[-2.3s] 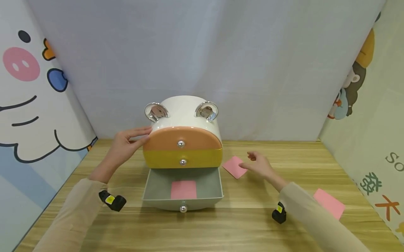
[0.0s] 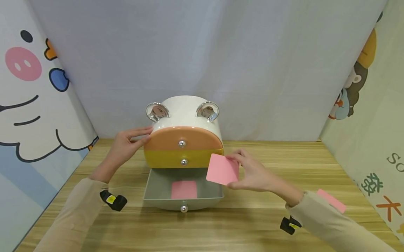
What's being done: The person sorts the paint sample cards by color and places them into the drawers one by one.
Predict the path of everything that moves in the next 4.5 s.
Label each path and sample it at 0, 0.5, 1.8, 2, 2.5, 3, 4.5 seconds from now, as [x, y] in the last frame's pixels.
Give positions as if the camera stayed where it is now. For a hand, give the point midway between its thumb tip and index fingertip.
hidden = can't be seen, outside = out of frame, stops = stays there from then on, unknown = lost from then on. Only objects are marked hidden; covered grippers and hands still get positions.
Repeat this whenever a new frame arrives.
pink paint sample card: [222, 169] [202, 186] [191, 190] stops
pink paint sample card: [333, 201] [333, 201] [333, 201] [333, 201] [333, 201] [327, 203] [310, 190]
right hand: [222, 169] [204, 182] [216, 173] [235, 167] [294, 175] [320, 199] [310, 182]

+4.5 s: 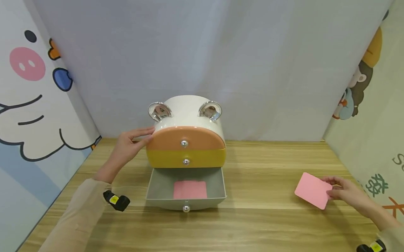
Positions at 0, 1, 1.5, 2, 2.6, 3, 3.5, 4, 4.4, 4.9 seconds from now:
pink paint sample card: [313, 190] [224, 177] [208, 181] [201, 184] [199, 187] [195, 188] stops
right hand: [313, 183] [227, 165] [213, 169] [205, 174] [207, 171] [205, 183] [189, 212] [188, 205] [187, 204] [186, 195]

